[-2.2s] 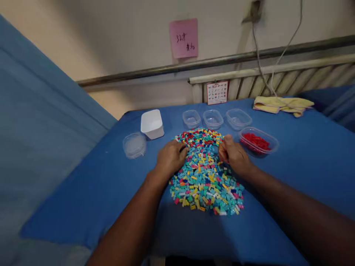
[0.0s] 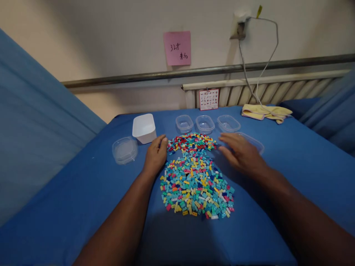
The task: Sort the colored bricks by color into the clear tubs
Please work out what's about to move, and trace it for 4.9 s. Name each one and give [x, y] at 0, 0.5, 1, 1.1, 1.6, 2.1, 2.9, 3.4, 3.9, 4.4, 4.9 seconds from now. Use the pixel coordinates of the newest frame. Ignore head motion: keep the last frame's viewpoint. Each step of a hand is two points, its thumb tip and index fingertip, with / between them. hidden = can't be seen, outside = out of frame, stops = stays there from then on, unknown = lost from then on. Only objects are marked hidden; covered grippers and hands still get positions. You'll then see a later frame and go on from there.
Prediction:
left hand: [167, 139]/[167, 136] [181, 148]/[183, 140] [195, 165]/[197, 152] [195, 166]/[196, 153] [194, 178]/[186, 181] [178, 159]/[176, 165] [170, 155]/[177, 152] [164, 154]/[170, 151] [170, 155]/[170, 159] [169, 156]/[170, 158] [175, 158]/[181, 157]
right hand: [221, 149]/[217, 139] [185, 156]/[185, 141] [198, 169]/[195, 151] [195, 173]/[192, 153] [201, 197]/[194, 170] [206, 186]/[196, 164] [210, 174]/[201, 169] stops

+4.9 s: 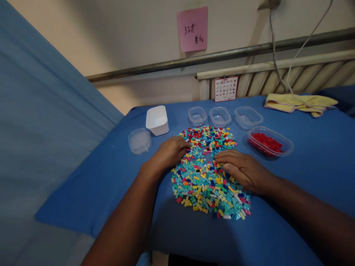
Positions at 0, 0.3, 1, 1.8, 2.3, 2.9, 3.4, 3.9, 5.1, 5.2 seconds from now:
small red brick: hidden [187, 151] [218, 154] [220, 154] [254, 135] hidden hidden hidden hidden hidden
left hand: [186, 150]/[192, 149] [183, 151]/[187, 151] [219, 157]/[218, 156] [222, 155]/[217, 156] [198, 138]/[201, 139] [196, 147]/[200, 147] [192, 145]/[196, 144] [192, 146]/[193, 149] [208, 151]/[212, 151] [208, 153]/[211, 150]
right hand: [223, 167]/[213, 164] [223, 168]/[213, 164] [216, 158]/[217, 157] [222, 159]/[218, 155] [255, 140]/[255, 138] [237, 155]/[231, 149] [222, 163]/[217, 164] [223, 153]/[224, 160] [226, 149]/[222, 149] [225, 150]/[222, 148]

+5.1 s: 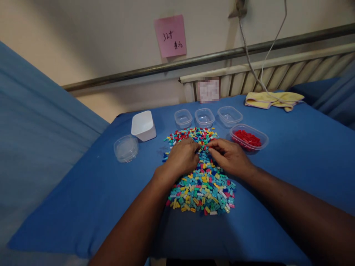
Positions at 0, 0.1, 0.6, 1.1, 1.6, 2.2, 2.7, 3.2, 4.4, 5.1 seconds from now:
left hand: [195, 154]/[199, 153] [195, 155]/[198, 152] [197, 154]/[200, 154] [205, 148]/[205, 155] [188, 139]/[187, 141] [190, 143]/[190, 149] [185, 149]/[184, 154] [208, 154]/[207, 153] [186, 141]/[189, 140] [192, 149]/[197, 148]
right hand: [210, 150]/[207, 150] [210, 151]/[207, 150] [209, 152]/[206, 151] [211, 154]/[205, 153] [240, 135]/[235, 129] [212, 156]/[209, 156] [210, 160]/[207, 161] [208, 156]/[208, 154] [245, 133]/[242, 129] [209, 148]/[200, 144]

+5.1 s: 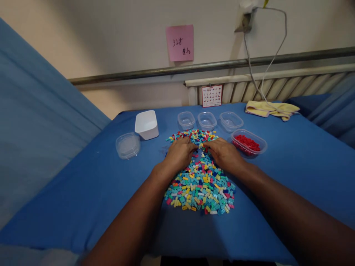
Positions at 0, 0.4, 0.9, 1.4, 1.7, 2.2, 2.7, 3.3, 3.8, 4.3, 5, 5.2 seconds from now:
left hand: [193, 150]/[198, 150] [190, 153]/[197, 152] [192, 153]/[194, 156] [190, 158]/[195, 157] [192, 158]/[195, 159] [206, 149]/[204, 143] [183, 139]/[185, 138] [183, 142]/[185, 143] [183, 144]/[185, 145] [179, 144]/[182, 146] [188, 147]/[187, 149] [187, 149]/[187, 150]
right hand: [210, 150]/[202, 145] [208, 152]/[201, 148] [208, 152]/[201, 151] [213, 152]/[206, 151] [212, 157]/[204, 155] [211, 153]/[207, 150] [243, 139]/[239, 134] [211, 153]/[206, 149] [211, 152]/[210, 152] [209, 148]/[212, 151] [207, 142]/[208, 146] [214, 142]/[214, 143]

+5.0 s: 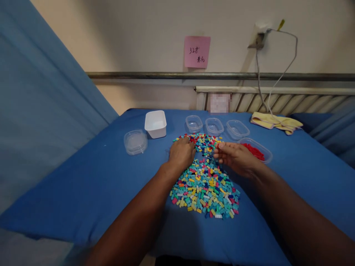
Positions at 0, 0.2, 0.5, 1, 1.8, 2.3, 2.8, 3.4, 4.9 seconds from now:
small red brick: hidden hidden hidden hidden [214, 151] [209, 144] hidden hidden hidden
left hand: [195, 149]/[193, 151] [193, 151]/[193, 152] [191, 153]/[192, 154] [193, 151]/[192, 153] [217, 150]/[213, 156] [214, 142]/[209, 147] [248, 131]/[248, 130] [191, 148]/[192, 151] [184, 148]/[188, 145]
right hand: [216, 145]/[216, 150] [223, 146]/[223, 147] [255, 148]/[253, 148] [247, 146]/[243, 145] [220, 157]/[213, 153] [214, 155]/[210, 154] [215, 151]/[210, 150] [216, 150]/[212, 148] [217, 149]/[215, 147]

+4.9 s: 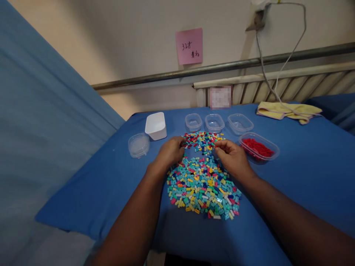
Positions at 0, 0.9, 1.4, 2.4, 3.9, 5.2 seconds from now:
left hand: [183, 148]/[188, 144] [197, 145]/[196, 149] [209, 146]/[206, 148] [210, 152]/[208, 150] [209, 152]/[211, 152] [244, 127]/[248, 123]
right hand: [215, 148]/[214, 145] [211, 149]/[209, 147] [211, 148]/[211, 147] [209, 153]/[210, 150] [210, 149]/[212, 152] [205, 161]/[208, 169]

